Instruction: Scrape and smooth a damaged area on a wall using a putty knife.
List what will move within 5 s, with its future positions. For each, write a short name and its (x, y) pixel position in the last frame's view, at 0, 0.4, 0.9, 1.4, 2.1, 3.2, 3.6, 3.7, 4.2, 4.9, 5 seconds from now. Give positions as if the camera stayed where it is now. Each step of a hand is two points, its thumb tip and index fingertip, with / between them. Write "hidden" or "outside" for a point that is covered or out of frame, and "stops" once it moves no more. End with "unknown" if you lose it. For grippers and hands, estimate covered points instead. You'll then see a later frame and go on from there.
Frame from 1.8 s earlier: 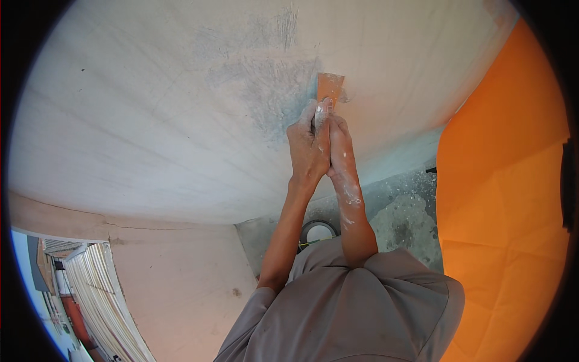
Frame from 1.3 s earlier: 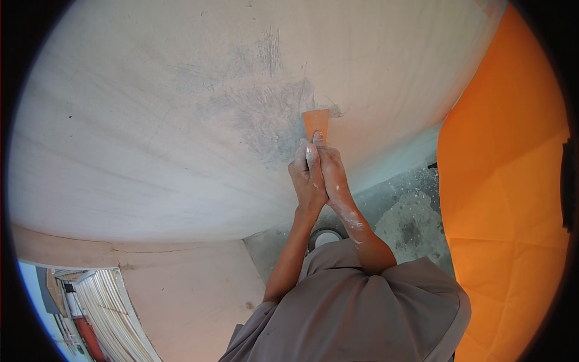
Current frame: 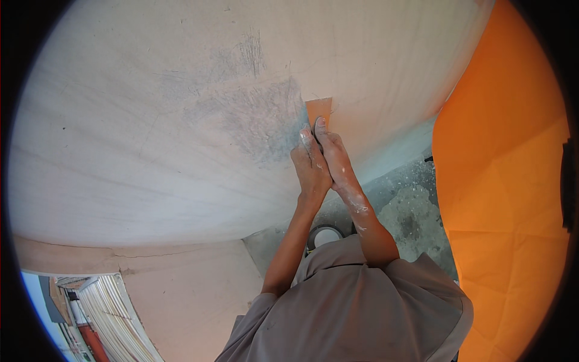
metal putty knife with black handle: (319, 120) (321, 118) (322, 143) (324, 137) (322, 138) (320, 137) (318, 130) (318, 130) (318, 119) (312, 101) (312, 107)
left hand: (308, 133)/(326, 145) (311, 133)/(328, 144) (312, 152)/(328, 159) (315, 145)/(330, 159) (312, 148)/(330, 154) (310, 148)/(331, 156) (305, 137)/(325, 157) (304, 136)/(325, 155) (304, 128)/(331, 143) (300, 116)/(324, 134) (301, 119)/(326, 137)
right hand: (321, 120)/(310, 148) (324, 118)/(312, 150) (326, 141)/(314, 165) (325, 137)/(316, 158) (325, 138)/(316, 165) (321, 137)/(315, 162) (319, 128)/(310, 158) (319, 128)/(309, 158) (319, 118)/(309, 151) (314, 100)/(301, 135) (314, 105)/(303, 140)

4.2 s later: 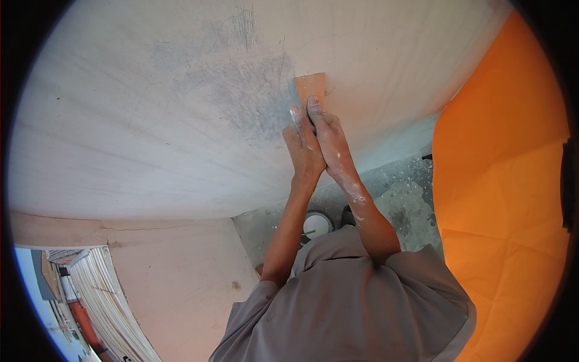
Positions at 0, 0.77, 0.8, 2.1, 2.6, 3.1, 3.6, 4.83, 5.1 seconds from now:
metal putty knife with black handle: (312, 99) (307, 80) (307, 86) (335, 94) (351, 72) (353, 95) (308, 96) (302, 111) (296, 129)
left hand: (296, 106)/(323, 125) (293, 93)/(317, 115) (293, 96)/(318, 118) (260, 152)/(263, 150) (275, 155)/(275, 151) (258, 163)/(261, 161) (258, 176)/(262, 175) (254, 196)/(259, 196) (254, 203)/(259, 202)
right hand: (313, 98)/(300, 131) (309, 78)/(292, 113) (308, 84)/(295, 119) (347, 87)/(357, 80) (355, 74)/(363, 65) (361, 103)/(359, 106) (312, 100)/(315, 111) (300, 115)/(306, 120) (296, 125)/(300, 135)

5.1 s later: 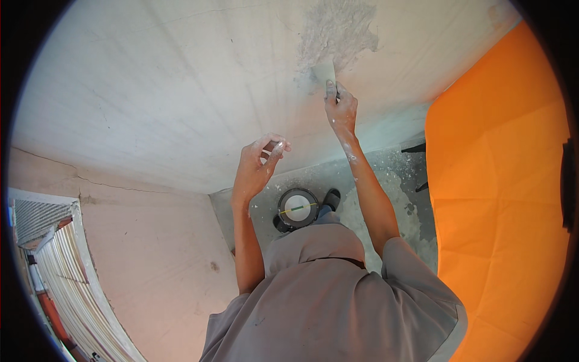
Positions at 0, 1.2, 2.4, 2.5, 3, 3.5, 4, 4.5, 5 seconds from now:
metal putty knife with black handle: (329, 82) (346, 99) (360, 54) (361, 38) (345, 63) (353, 53) (370, 18) (381, 31) (355, 89)
left hand: (282, 144)/(285, 145) (278, 193)/(282, 193) (284, 157)/(287, 157) (290, 138)/(293, 140) (304, 97)/(303, 98) (295, 86)/(295, 91) (288, 91)/(292, 97) (290, 113)/(294, 117) (289, 131)/(292, 134)
right hand: (332, 78)/(330, 89) (358, 109)/(350, 89) (366, 80)/(357, 53) (364, 69)/(355, 43) (349, 90)/(342, 68) (357, 83)/(352, 58) (369, 47)/(363, 20) (381, 62)/(377, 39) (355, 105)/(353, 86)

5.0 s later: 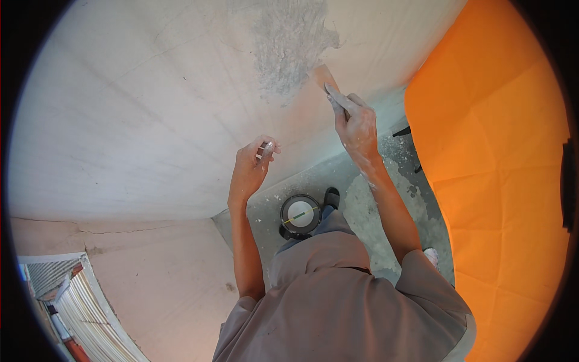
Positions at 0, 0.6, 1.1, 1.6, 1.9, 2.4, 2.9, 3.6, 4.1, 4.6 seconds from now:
metal putty knife with black handle: (330, 88) (324, 96) (329, 122) (302, 81) (324, 168) (352, 95) (354, 67) (340, 60) (339, 64) (344, 70)
left hand: (272, 146)/(276, 147) (270, 157)/(273, 156) (270, 167)/(273, 167) (268, 165)/(271, 165) (297, 112)/(294, 88) (303, 76)/(300, 37) (287, 52)/(269, 15) (292, 84)/(289, 51) (284, 90)/(285, 59) (332, 49)/(344, 19)
right hand: (334, 104)/(328, 86) (329, 107)/(326, 92) (330, 124)/(327, 114) (311, 103)/(304, 83) (326, 171)/(324, 166) (351, 101)/(344, 95) (352, 69)/(342, 78) (341, 58)/(335, 72) (339, 65)/(334, 81) (347, 70)/(339, 85)

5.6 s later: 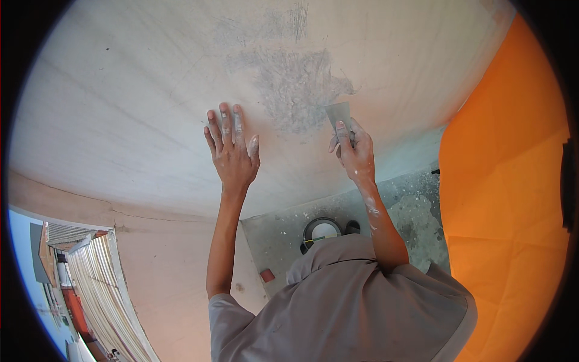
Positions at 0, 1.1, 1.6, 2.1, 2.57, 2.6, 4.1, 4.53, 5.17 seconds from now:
metal putty knife with black handle: (342, 123) (336, 101) (331, 102) (335, 103) (333, 104) (335, 106) (325, 95) stops
left hand: (256, 133)/(236, 107) (310, 112)/(312, 104) (332, 111)/(328, 104) (349, 123)/(337, 109) (340, 123)/(336, 112) (339, 124)/(334, 111) (322, 106)/(324, 116) (320, 107)/(325, 113) (322, 99)/(319, 107)
right hand: (339, 122)/(333, 128) (337, 93)/(328, 112) (330, 98)/(325, 114) (334, 98)/(326, 117) (330, 104)/(329, 123) (329, 107)/(328, 126) (329, 91)/(314, 111) (338, 89)/(318, 106) (334, 90)/(317, 111)

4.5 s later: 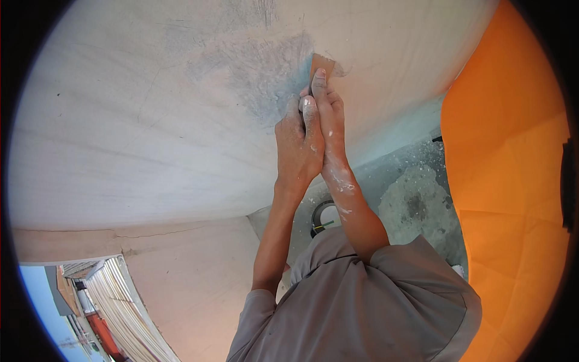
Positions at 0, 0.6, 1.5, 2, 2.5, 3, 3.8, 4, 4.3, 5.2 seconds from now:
metal putty knife with black handle: (318, 78) (316, 78) (326, 84) (325, 85) (327, 76) (320, 89) (319, 65) (312, 80) (312, 78) (320, 86)
left hand: (311, 97)/(317, 101) (312, 88)/(309, 96) (315, 103)/(330, 99) (311, 103)/(328, 100) (313, 89)/(326, 94) (309, 110)/(328, 99) (301, 81)/(316, 87) (301, 101)/(322, 93) (294, 96)/(318, 92) (308, 112)/(328, 97)
right hand: (328, 74)/(309, 95) (324, 75)/(308, 101) (330, 76)/(316, 104) (332, 79)/(316, 107) (336, 73)/(318, 100) (325, 79)/(314, 106) (329, 61)/(304, 92) (321, 69)/(306, 100) (315, 69)/(301, 102) (322, 80)/(314, 108)

